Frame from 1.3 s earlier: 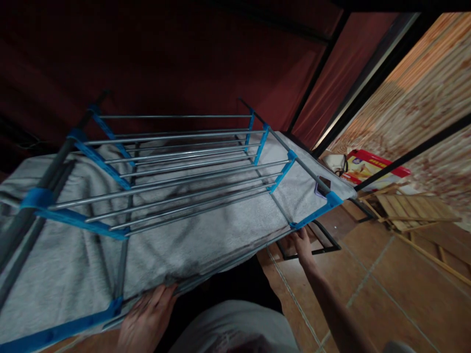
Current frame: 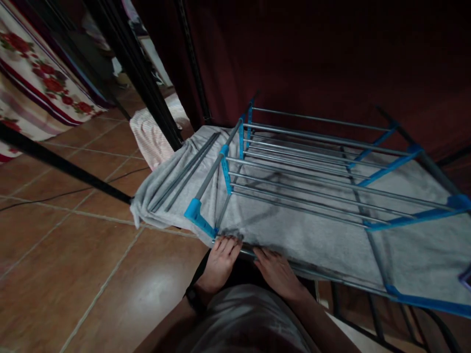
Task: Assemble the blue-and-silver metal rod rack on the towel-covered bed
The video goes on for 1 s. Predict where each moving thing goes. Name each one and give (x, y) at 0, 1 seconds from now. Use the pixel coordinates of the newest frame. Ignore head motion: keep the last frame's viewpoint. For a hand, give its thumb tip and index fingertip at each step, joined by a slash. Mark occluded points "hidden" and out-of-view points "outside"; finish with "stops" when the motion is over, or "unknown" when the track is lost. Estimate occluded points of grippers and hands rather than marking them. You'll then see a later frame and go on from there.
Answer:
left hand: (235, 253)/(243, 245) (211, 225)/(215, 232)

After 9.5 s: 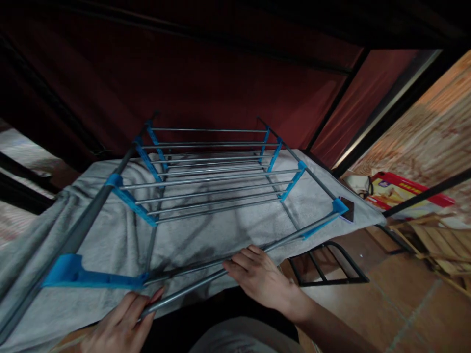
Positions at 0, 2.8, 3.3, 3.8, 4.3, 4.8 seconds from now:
silver metal rod: (247, 262) (236, 257) (247, 246) (244, 239) stops
right hand: (233, 275)/(226, 268) (236, 262)/(226, 257) (239, 254)/(228, 248) (241, 244)/(230, 238) stops

